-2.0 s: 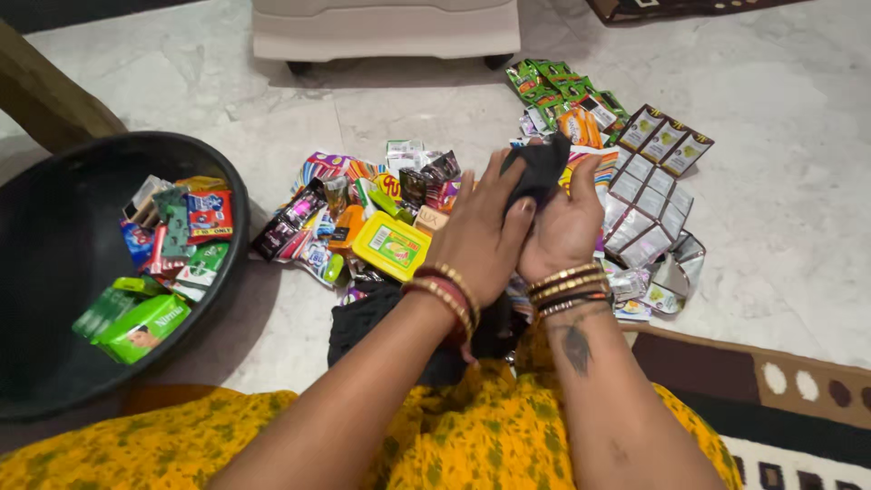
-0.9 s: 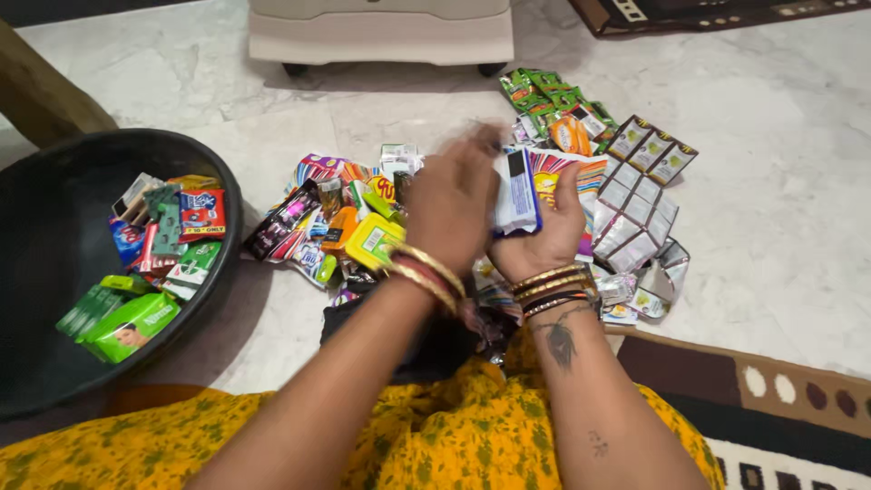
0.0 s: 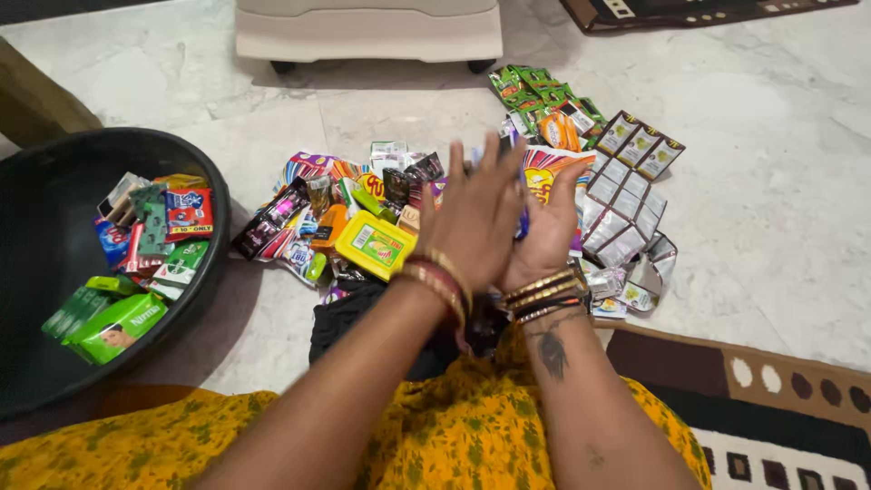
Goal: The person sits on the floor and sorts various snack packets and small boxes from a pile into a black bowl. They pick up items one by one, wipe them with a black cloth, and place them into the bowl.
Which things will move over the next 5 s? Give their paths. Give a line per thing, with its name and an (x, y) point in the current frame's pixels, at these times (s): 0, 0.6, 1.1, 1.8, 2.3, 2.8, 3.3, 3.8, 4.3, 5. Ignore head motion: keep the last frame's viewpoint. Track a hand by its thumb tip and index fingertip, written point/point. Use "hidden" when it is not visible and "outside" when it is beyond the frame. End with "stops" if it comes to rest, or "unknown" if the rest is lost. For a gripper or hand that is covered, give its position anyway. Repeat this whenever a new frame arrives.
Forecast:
black cloth: (401, 324) (402, 319) (421, 324) (430, 324) (410, 300) (399, 324) (420, 301) (403, 297) stops
blue and white soap bar packet: (520, 204) (499, 163) (487, 176) (493, 165) (467, 199) (496, 198) (477, 226) (434, 203) (175, 216) (128, 264)
left hand: (513, 192)/(519, 141) (508, 171)/(486, 111) (443, 134)/(462, 126) (467, 122)/(488, 107) (437, 80)/(452, 115) (491, 150)/(488, 149) (459, 88)/(469, 122) (442, 206)/(424, 187) (203, 224)/(174, 186) (173, 245)/(165, 251)
right hand: (590, 170)/(513, 154) (565, 162)/(482, 139) (508, 162)/(481, 176) (511, 153)/(489, 162) (485, 176)/(472, 198) (512, 169)/(488, 170) (487, 180)/(461, 177) (475, 182)/(447, 164) (260, 252)/(271, 225) (224, 249)/(234, 233)

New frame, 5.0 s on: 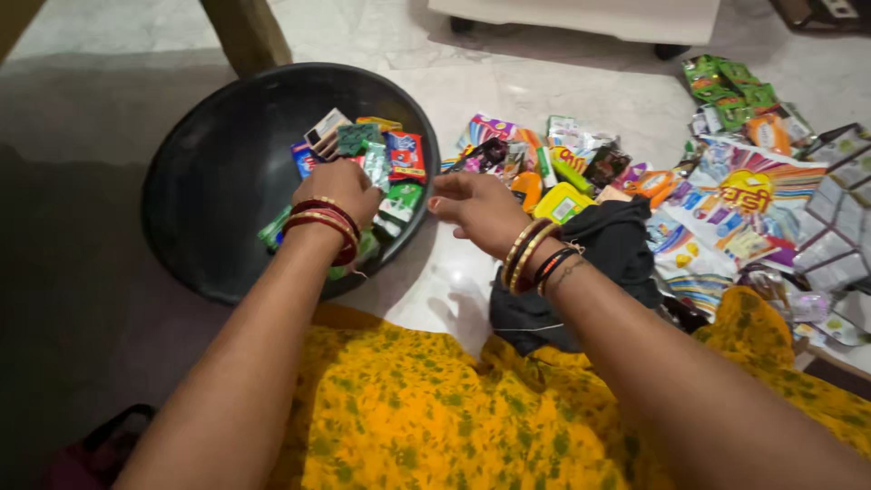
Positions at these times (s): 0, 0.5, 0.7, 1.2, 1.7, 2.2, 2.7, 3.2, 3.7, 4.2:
black cloth: (578, 272) (578, 272) (578, 272) (592, 271) (593, 277) (622, 297) (634, 300) (629, 308) (639, 310) (653, 314)
blue and white soap bar packet: (355, 203) (318, 227) stops
small orange soap bar: (656, 186) (656, 186) (656, 186) (656, 195) (660, 187) (739, 217) (765, 229) (772, 228) (759, 235) (744, 237)
left hand: (380, 191)/(366, 196) (517, 177)/(514, 178) (590, 195)/(580, 188) (584, 193)/(584, 172) (585, 219)/(595, 188) (732, 194)/(735, 175) (777, 234)/(813, 195) (780, 226)/(793, 200) (769, 218)/(774, 196) (771, 211)/(776, 189)
right hand: (434, 204)/(433, 189) (609, 205)/(616, 185) (647, 220)/(657, 199) (657, 205)/(666, 175) (632, 196)/(679, 163) (783, 167)/(736, 167) (832, 196)/(746, 177) (834, 192)/(755, 174) (816, 193)/(740, 174) (815, 190)/(734, 177)

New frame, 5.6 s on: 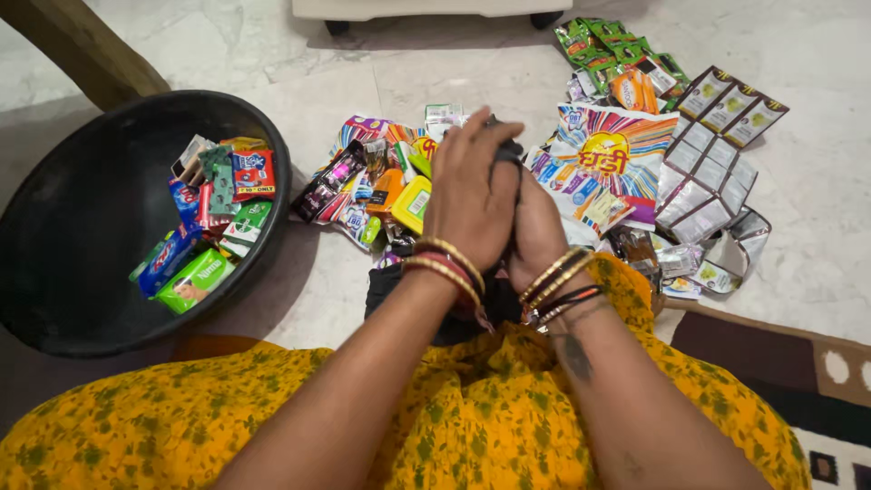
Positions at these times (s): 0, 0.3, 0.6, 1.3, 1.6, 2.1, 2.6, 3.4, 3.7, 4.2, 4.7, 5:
black cloth: (456, 279) (462, 280) (477, 253) (431, 279) (426, 265) (456, 268) (422, 242) stops
small orange soap bar: hidden hidden (509, 184) (470, 198) (508, 179) (504, 174) (273, 158) (176, 179) (217, 195) (200, 199) stops
orange soap multipack with black label: (385, 192) (385, 192) (385, 192) (385, 192) (385, 192) (385, 192) (385, 192) (385, 192) (385, 192) (385, 192) (384, 191) (416, 163)
left hand: (505, 165)/(514, 131) (505, 164)/(510, 120) (482, 148)/(489, 105) (453, 157)/(465, 116) (490, 191)/(475, 133) (462, 165)/(439, 129) (307, 169)/(280, 148) (201, 192)/(144, 168) (234, 205)/(215, 202) (240, 192)/(237, 178) (287, 215)/(260, 191) (312, 206)/(269, 168)
right hand: (512, 163)/(481, 160) (515, 169)/(485, 157) (521, 160)/(493, 152) (484, 160)/(435, 154) (543, 135)/(484, 135) (541, 140)/(501, 148) (279, 211)/(277, 183) (246, 241)/(245, 186) (250, 241)/(247, 187) (310, 196)/(317, 161) (389, 216)/(395, 162) (414, 187)/(435, 132)

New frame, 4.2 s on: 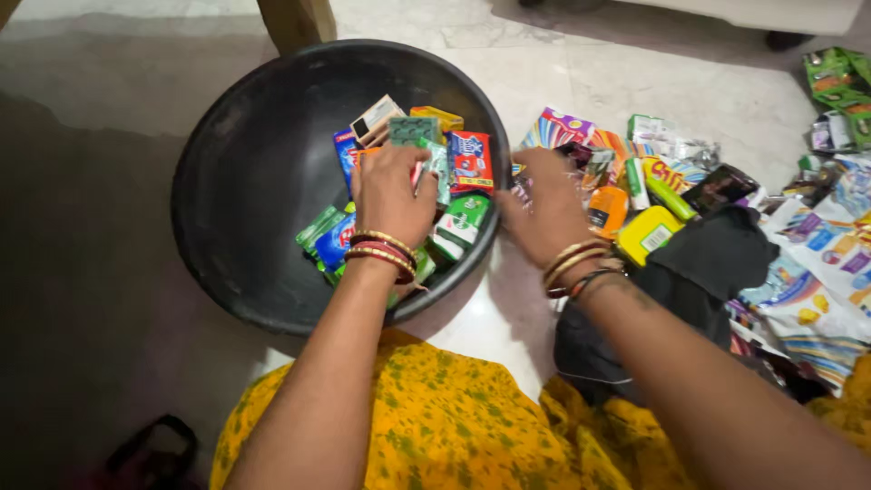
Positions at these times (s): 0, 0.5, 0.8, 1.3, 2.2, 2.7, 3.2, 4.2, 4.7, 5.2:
black cloth: (680, 293) (680, 293) (680, 293) (723, 337) (846, 424) (822, 429) (819, 419) outside outside outside
orange soap multipack with black label: (607, 212) (604, 219) (684, 203) (826, 263) hidden hidden (853, 303) outside outside outside
left hand: (429, 180)/(426, 162) (465, 214)/(441, 180) (507, 215)/(476, 161) (696, 262)/(687, 235) (869, 310)/outside (841, 305)/(845, 281) (841, 280)/(838, 254) outside outside outside
right hand: (503, 201)/(518, 161) (585, 244)/(617, 186) (651, 224)/(709, 167) outside/(819, 210) outside/(793, 212) outside/(762, 219) outside/(785, 218) outside outside outside

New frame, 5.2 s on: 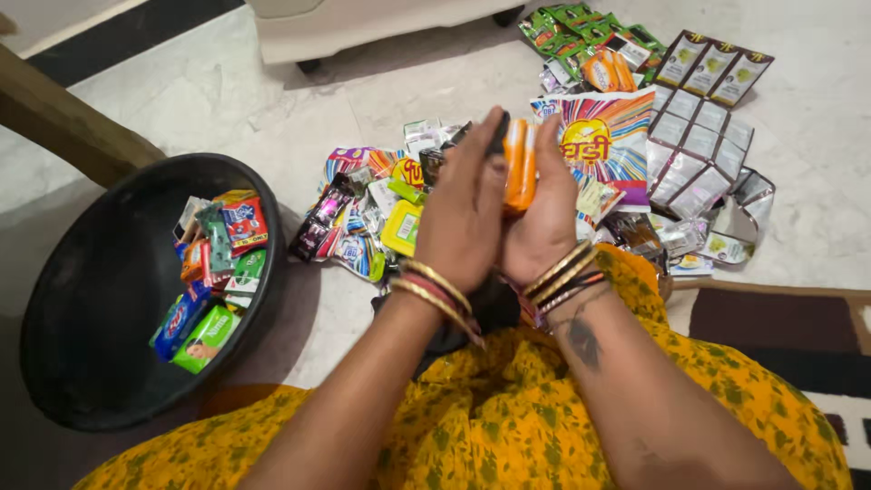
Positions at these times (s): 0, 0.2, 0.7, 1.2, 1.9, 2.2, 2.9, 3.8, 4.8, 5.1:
black cloth: (470, 286) (474, 283) (451, 279) (469, 286) (479, 286) (436, 274) (455, 283) (456, 280) (448, 288) (443, 299)
orange soap multipack with black label: (519, 165) (517, 154) (479, 167) (503, 174) (509, 163) (490, 152) (499, 160) (498, 163) (493, 173) (494, 173)
left hand: (502, 165)/(491, 113) (516, 197)/(485, 133) (447, 172)/(435, 146) (496, 168)/(481, 132) (510, 213)/(504, 168) (430, 155)/(425, 140) (493, 162)/(463, 129) (465, 131)/(460, 123) (471, 141)/(463, 138) (468, 149)/(458, 148)
right hand: (559, 120)/(490, 133) (556, 116)/(497, 132) (516, 142)/(479, 141) (526, 134)/(500, 141) (525, 118)/(507, 137) (510, 114)/(485, 125) (540, 124)/(486, 124) (514, 123)/(497, 144) (518, 125)/(486, 133) (519, 125)/(498, 128)

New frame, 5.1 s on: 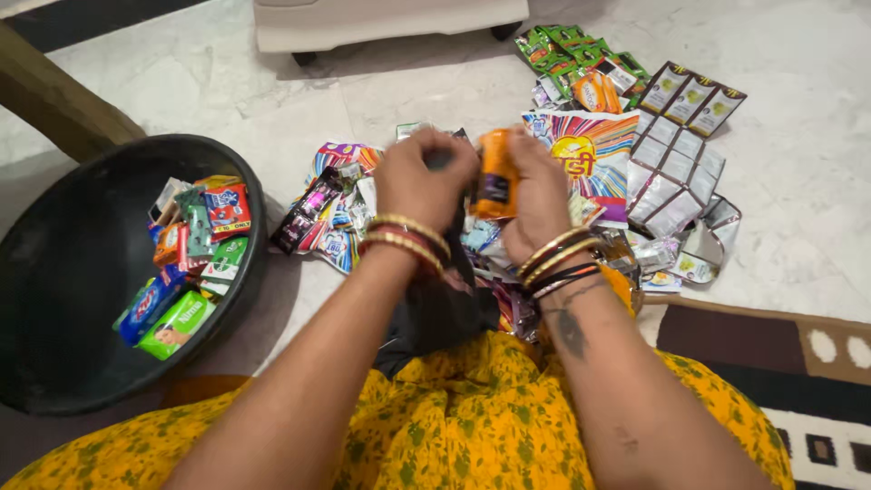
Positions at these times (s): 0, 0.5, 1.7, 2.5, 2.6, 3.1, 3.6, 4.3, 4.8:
black cloth: (438, 293) (433, 307) (347, 311) (347, 311) (347, 311) (347, 311) (347, 311) (417, 311) (414, 296)
orange soap multipack with black label: (494, 174) (504, 171) (143, 233) (143, 236) (168, 230) (153, 234) stops
slim lime-green packet: (396, 186) (396, 186) (396, 186) (396, 186) (396, 186) (396, 186) (384, 182) (495, 197) (530, 206)
left hand: (471, 149)/(460, 147) (481, 196)/(475, 188) (179, 240)/(139, 226) (175, 257)/(141, 246) (195, 255)/(178, 236) (214, 213)/(221, 202) (347, 209)/(355, 200) (435, 228)/(435, 219) (527, 180)/(534, 130)
right hand: (521, 130)/(500, 132) (534, 127)/(508, 134) (230, 239)/(239, 220) (204, 268)/(192, 226) (210, 267)/(196, 228) (308, 228)/(300, 191) (397, 204)/(406, 186) (509, 153)/(485, 183) (575, 136)/(477, 135)

